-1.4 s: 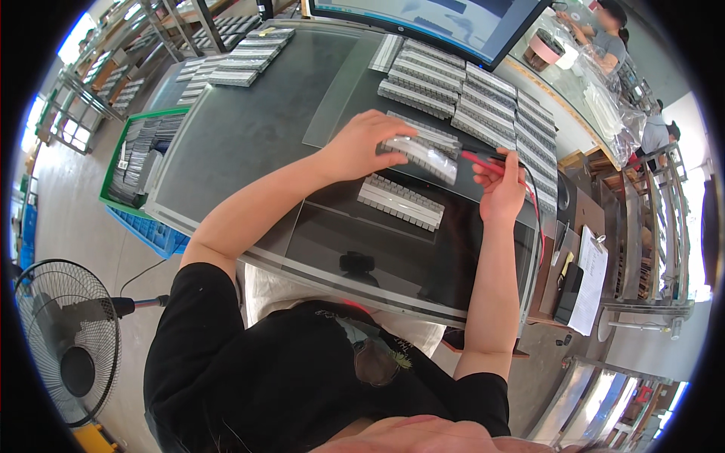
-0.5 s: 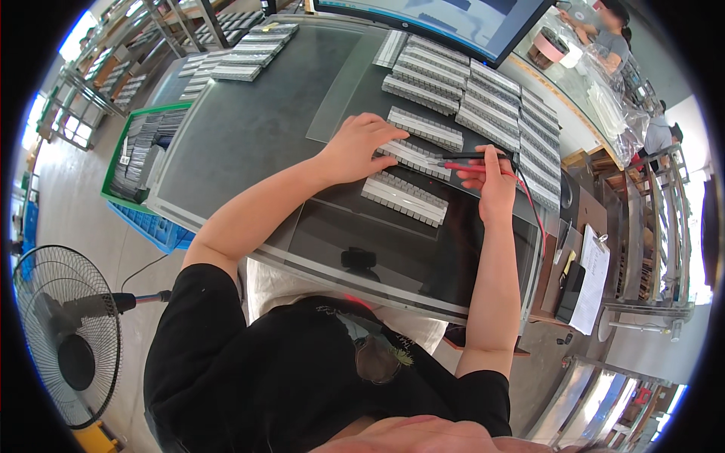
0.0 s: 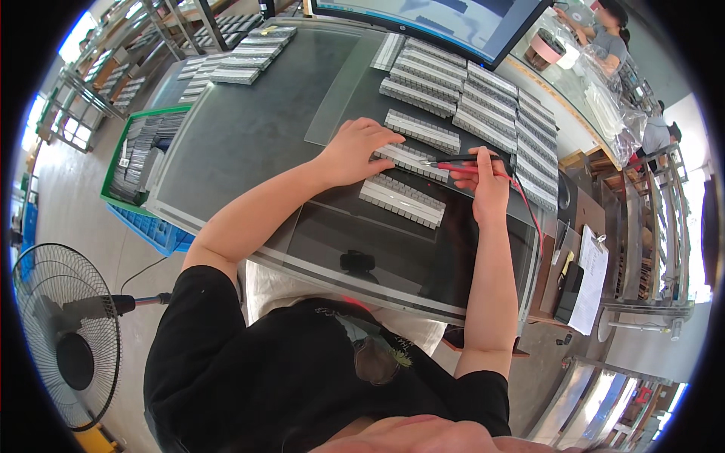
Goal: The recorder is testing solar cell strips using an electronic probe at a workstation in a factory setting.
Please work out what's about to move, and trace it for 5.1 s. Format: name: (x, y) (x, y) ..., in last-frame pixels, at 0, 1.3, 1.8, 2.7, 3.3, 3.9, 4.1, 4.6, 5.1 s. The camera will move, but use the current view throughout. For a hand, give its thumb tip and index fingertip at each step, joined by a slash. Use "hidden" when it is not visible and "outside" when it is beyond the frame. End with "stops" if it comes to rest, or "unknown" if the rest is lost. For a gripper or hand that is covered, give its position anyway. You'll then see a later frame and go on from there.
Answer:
red and black test probes: (470, 164) (473, 163) (467, 164) (486, 159) (474, 164) stops
solar cell strip: (412, 162) (414, 163) (412, 165) (403, 203) (403, 203) (403, 203) hidden hidden hidden
solar cell strip: (423, 130) (423, 130) (423, 130) (423, 132) (415, 160) (411, 179) (404, 201) stops
left hand: (388, 165)/(399, 140) (394, 167)/(406, 147) (391, 168)/(403, 148) (408, 137)/(417, 114) (394, 165)/(407, 143) (389, 184)/(402, 158) (382, 202)/(397, 176) (402, 138)/(413, 114) (405, 143)/(414, 119)
right hand: (485, 148)/(472, 153) (488, 148)/(475, 152) (482, 149)/(469, 152) (508, 152)/(493, 149) (486, 149)/(474, 151) (496, 148)/(480, 149) stops

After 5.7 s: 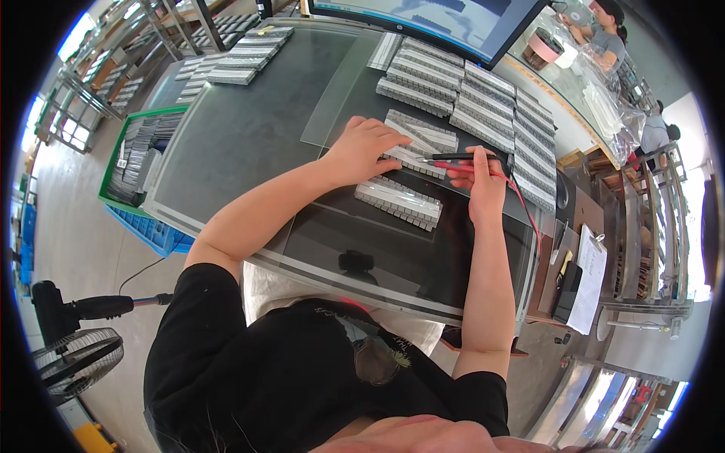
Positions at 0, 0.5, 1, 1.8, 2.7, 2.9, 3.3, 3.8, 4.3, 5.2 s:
red and black test probes: (467, 163) (476, 159) (477, 160) (468, 164) (482, 157) (483, 157) (485, 157) (469, 165) (471, 162) (475, 158)
solar cell strip: (411, 160) (402, 203) (398, 200) (398, 200) (398, 200) (398, 200) (398, 200) (398, 200) (398, 200) hidden
solar cell strip: (420, 138) (420, 138) (416, 144) (412, 165) (411, 150) (407, 140) (410, 137) (412, 165) (410, 166) (404, 200)
left hand: (394, 164)/(406, 142) (382, 201)/(395, 176) (401, 147)/(413, 125) (396, 171)/(407, 147) (395, 157)/(403, 133) (392, 148)/(401, 124) (394, 147)/(401, 120) (395, 173)/(405, 148) (394, 174)/(401, 149) (384, 207)/(400, 182)
right hand: (481, 147)/(469, 151) (496, 149)/(482, 148) (497, 149)/(482, 148) (482, 149)/(470, 152) (502, 150)/(489, 149) (505, 151)/(492, 150) (507, 151)/(492, 150) (484, 149)/(471, 154) (485, 148)/(471, 152) (495, 147)/(480, 148)

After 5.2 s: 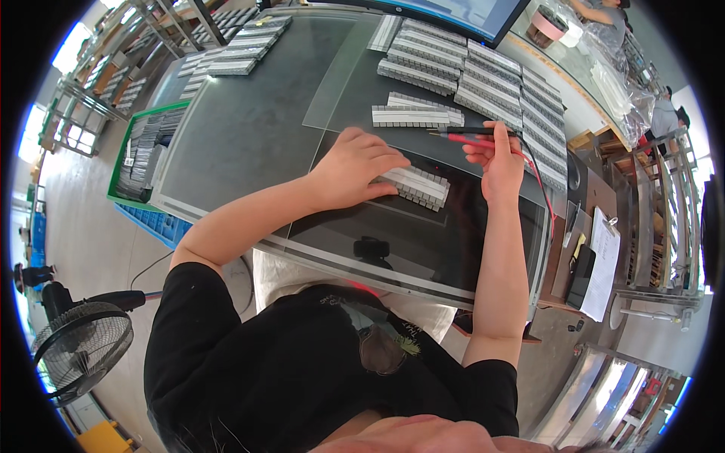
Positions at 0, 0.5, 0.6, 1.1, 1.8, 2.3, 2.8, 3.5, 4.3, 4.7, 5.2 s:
red and black test probes: (481, 136) (472, 143) (471, 142) (474, 142) (478, 143) (476, 144) (471, 144) (472, 144) (449, 153) (447, 171) (489, 141)
solar cell strip: (416, 117) (417, 144) (415, 143) (413, 144) (411, 142) (410, 143) (408, 140) (402, 135) (402, 135) (402, 135) (409, 141)
left hand: (390, 188)/(404, 162) (402, 153)/(413, 130) (402, 152)/(412, 130) (402, 155)/(412, 131) (403, 154)/(413, 131) (402, 152)/(413, 129) (390, 145)/(394, 137) (365, 104)/(369, 98) (408, 163)/(419, 143) (419, 184)/(416, 197) (399, 149)/(403, 140)
right hand: (502, 124)/(487, 125) (487, 126)/(474, 130) (486, 125)/(473, 131) unknown

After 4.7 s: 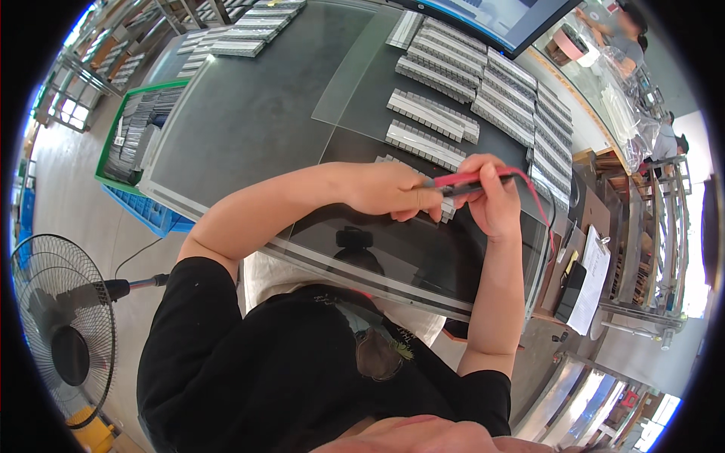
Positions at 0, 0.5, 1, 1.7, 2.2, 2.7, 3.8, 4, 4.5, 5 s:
red and black test probes: (462, 183) (504, 155) (490, 157) (485, 156) (507, 156) (487, 156) (481, 154) (482, 154) (493, 151) (480, 155)
left hand: (433, 194)/(426, 205) (413, 153)/(418, 145) (409, 153)/(413, 144) (409, 151)/(414, 145) (410, 146)/(415, 140) (400, 154)/(411, 145) (393, 153)/(415, 145) stops
right hand: (494, 168)/(471, 163) (514, 149)/(503, 137) (493, 147)/(483, 142) (487, 146)/(475, 141) (526, 146)/(509, 137) (496, 143)/(479, 143) (488, 142)/(473, 140) (487, 142)/(473, 140) (511, 142)/(493, 136) (492, 142)/(478, 142)

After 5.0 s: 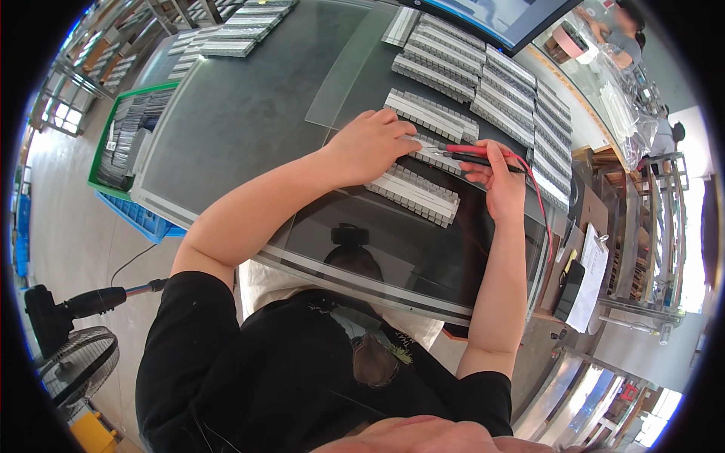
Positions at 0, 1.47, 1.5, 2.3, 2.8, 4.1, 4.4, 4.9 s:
red and black test probes: (480, 156) (494, 152) (495, 152) (498, 148) (496, 151) (476, 132) (462, 145) (482, 154)
solar cell strip: (428, 152) (426, 150) (427, 149) (443, 151) (437, 152) (568, 290) stops
left hand: (389, 154)/(414, 145) (394, 150)/(404, 131) (395, 148)/(403, 131) (415, 120)/(419, 137) (413, 121)/(414, 138) (573, 265)/(568, 258) (598, 279)/(592, 276) (415, 96)/(423, 85)
right hand: (493, 144)/(478, 143) (514, 145)/(498, 141) (515, 145)/(499, 141) (516, 146)/(500, 133) (514, 145)/(494, 135) (498, 127)/(473, 121) (487, 126)/(460, 137) (506, 141)/(494, 134)

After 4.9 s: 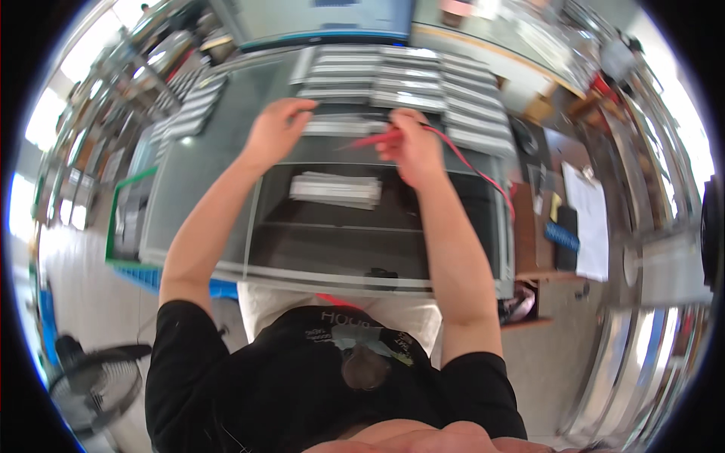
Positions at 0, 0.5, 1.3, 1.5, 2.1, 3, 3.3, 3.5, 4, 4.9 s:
red and black test probes: (383, 136) (399, 123) (386, 141) (387, 141) (395, 130) (387, 140) (387, 141) (387, 142) (410, 121) (404, 127)
solar cell strip: (338, 126) (341, 128) (341, 158) (341, 158) (339, 155) (337, 157) (339, 163) (339, 167) (342, 178) (331, 193)
solar cell strip: hidden hidden (342, 123) (342, 123) (342, 123) (342, 123) (342, 123) (342, 123) (342, 123) (335, 136)
left hand: (308, 116)/(313, 105) (324, 138)/(327, 116) (327, 165)/(330, 144) stops
right hand: (396, 115)/(389, 114) (413, 112)/(400, 110) (396, 122)/(384, 132) (396, 123)/(385, 132) (405, 117)/(391, 121) (393, 125)/(383, 130) unknown

